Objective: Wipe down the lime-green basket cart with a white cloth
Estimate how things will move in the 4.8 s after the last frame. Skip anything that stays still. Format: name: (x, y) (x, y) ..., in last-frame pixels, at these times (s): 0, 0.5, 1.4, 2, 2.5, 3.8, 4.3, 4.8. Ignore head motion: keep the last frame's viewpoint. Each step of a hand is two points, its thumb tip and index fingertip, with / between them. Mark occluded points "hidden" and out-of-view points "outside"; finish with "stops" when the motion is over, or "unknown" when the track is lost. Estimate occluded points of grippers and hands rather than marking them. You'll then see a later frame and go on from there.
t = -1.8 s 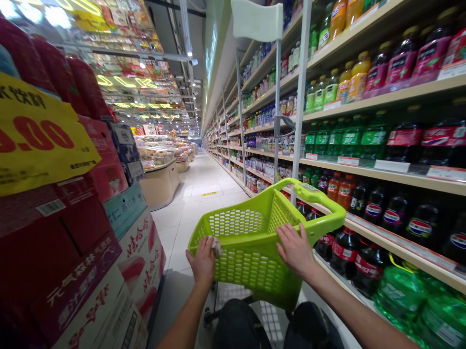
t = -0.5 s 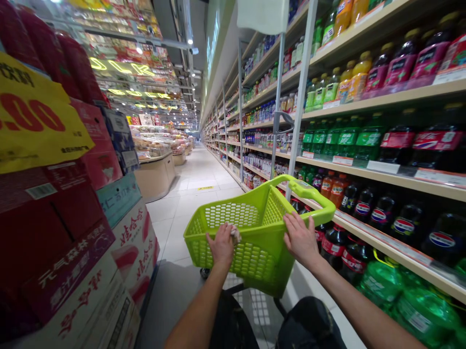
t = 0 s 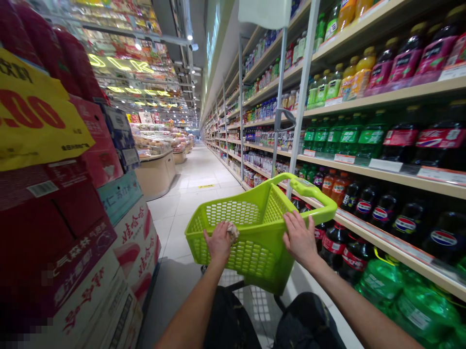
white cloth: (232, 231) (209, 234) (214, 234) (256, 228) (258, 228) (306, 209) (292, 212) (272, 230)
left hand: (230, 231)/(235, 223) (207, 236)/(210, 226) (213, 234)/(217, 225) (247, 233)/(250, 220) (242, 249)/(238, 227) (243, 249)/(241, 227) (245, 245)/(243, 223) (273, 237)/(277, 240)
right hand: (287, 232)/(282, 216) (288, 231)/(284, 216) (289, 231)/(284, 215) (267, 235)/(262, 217) (260, 230)/(255, 225) (315, 220)/(303, 210) (296, 228)/(285, 216) (277, 247)/(268, 231)

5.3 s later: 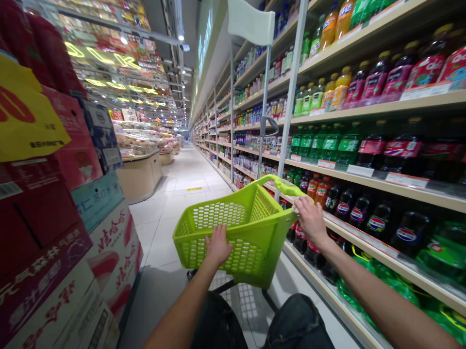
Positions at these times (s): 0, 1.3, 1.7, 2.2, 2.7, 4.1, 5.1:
white cloth: (297, 205) (267, 220) (255, 224) (228, 228) (189, 249) (222, 230) (265, 239)
left hand: (231, 245)/(228, 226) (235, 259)/(233, 232) (224, 259)/(222, 234) (193, 265)/(190, 241) (180, 277)/(177, 254) (206, 250)/(211, 246) (240, 251)/(245, 240)
right hand: (297, 214)/(290, 203) (281, 228)/(268, 219) (268, 234)/(254, 226) (232, 242)/(222, 234) (196, 274)/(189, 268) (221, 252)/(213, 245) (271, 246)/(260, 239)

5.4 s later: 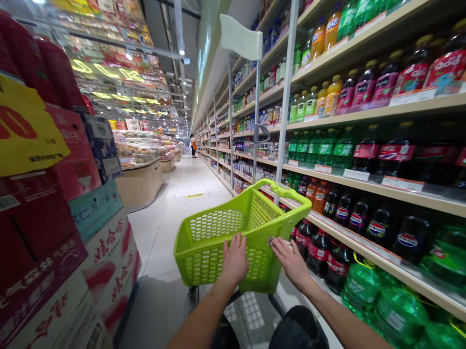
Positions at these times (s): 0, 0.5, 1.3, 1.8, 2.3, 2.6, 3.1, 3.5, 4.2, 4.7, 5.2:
lime-green basket cart: (237, 237) (236, 239) (234, 241) (231, 240) (230, 239) (233, 240) (234, 239) (235, 241) (235, 240) (230, 238) (235, 250)
white cloth: (272, 241) (281, 228) (275, 210) (283, 206) (294, 203) (276, 213) (270, 212) (260, 218) (244, 233) (245, 235) (210, 243)
left hand: (244, 258)/(244, 236) (243, 263)/(242, 239) (229, 264)/(230, 238) (224, 269)/(226, 239) (224, 268)/(226, 239) (225, 269)/(226, 239) (226, 269)/(227, 239) (227, 266)/(228, 239) (238, 238)/(241, 231) (245, 237)/(247, 227) (211, 243)/(214, 243)
right hand: (282, 248)/(270, 240) (295, 237)/(281, 226) (289, 215)/(276, 210) (290, 217)/(278, 210) (294, 219)/(283, 209) (285, 223)/(274, 216) (273, 227)/(262, 218) (266, 233)/(253, 223) (262, 241)/(254, 227) (252, 244)/(245, 224) (260, 250)/(250, 230)

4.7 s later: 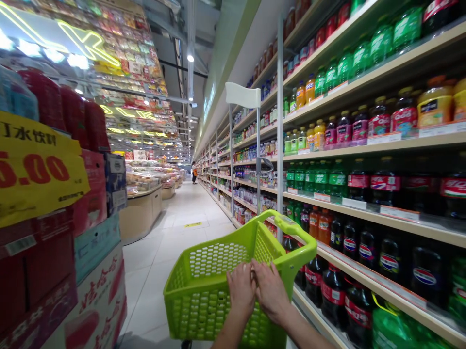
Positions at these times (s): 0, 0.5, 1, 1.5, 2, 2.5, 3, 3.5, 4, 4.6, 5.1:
lime-green basket cart: (237, 279) (242, 294) (242, 288) (241, 287) (242, 287) (244, 286) (243, 283) (243, 282) (245, 278) (247, 268) (249, 265)
white cloth: (252, 274) (215, 285) (204, 289) (199, 293) (193, 295) (211, 290) (220, 289) (188, 292) (208, 295) (228, 300) (209, 288)
left hand: (252, 278)/(254, 265) (215, 286)/(218, 286) (205, 292)/(209, 285) (197, 298)/(204, 286) (189, 296)/(196, 288) (208, 293)/(214, 284) (213, 290)/(218, 282) (207, 293)/(214, 285) (201, 301)/(211, 289) (231, 307)/(236, 295) (230, 294)/(234, 291)
right hand: (260, 286)/(251, 262) (269, 295)/(258, 268) (272, 299)/(259, 271) (272, 298)/(259, 271) (274, 299)/(260, 272) (276, 296)/(262, 271) (274, 295)/(261, 273) (273, 294)/(261, 273) (281, 285)/(263, 261) (268, 299)/(256, 281) (270, 312)/(268, 297)

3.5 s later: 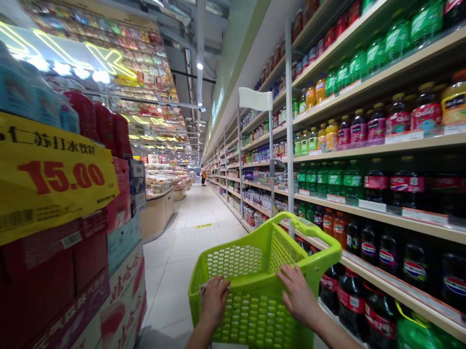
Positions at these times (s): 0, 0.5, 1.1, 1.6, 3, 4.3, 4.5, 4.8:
lime-green basket cart: (258, 282) (259, 278) (261, 268) (262, 265) stops
white cloth: (205, 289) (224, 293) (243, 299) (225, 286) (279, 297) (278, 290) (262, 294) (271, 296)
left hand: (223, 290)/(229, 284) (218, 298)/(226, 287) (246, 306)/(250, 294) (245, 293)/(248, 291) (272, 306)/(277, 296) (273, 307)/(278, 291) (264, 306)/(269, 289) (263, 308)/(269, 292)
right hand: (288, 295)/(275, 274) (296, 286)/(277, 262) (283, 299)/(270, 281) (285, 313)/(282, 298) (300, 315)/(290, 289) stops

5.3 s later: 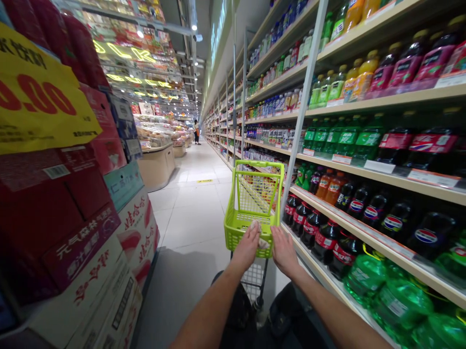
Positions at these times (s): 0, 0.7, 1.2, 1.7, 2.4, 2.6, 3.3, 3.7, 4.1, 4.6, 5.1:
white cloth: (258, 235) (236, 223) (258, 228) (258, 230) (256, 251) (251, 232) (256, 250) (268, 234) (261, 238) (242, 233) (257, 242)
left hand: (252, 242)/(259, 231) (239, 238)/(243, 224) (251, 243)/(258, 225) (232, 237)/(238, 222) (224, 247)/(230, 232) (229, 249)/(235, 233) (256, 242)/(262, 245) (242, 237)/(243, 229) (235, 244)/(239, 229) (233, 245)/(239, 229) (239, 249)/(245, 231)
right hand: (278, 246)/(270, 228) (275, 247)/(265, 230) (270, 248)/(264, 229) (266, 234)/(260, 223) (250, 257)/(243, 254) (257, 248)/(247, 242) (261, 259)/(255, 241) (270, 249)/(261, 243) (261, 253)/(252, 246) (249, 231)/(242, 224) (263, 250)/(251, 233)

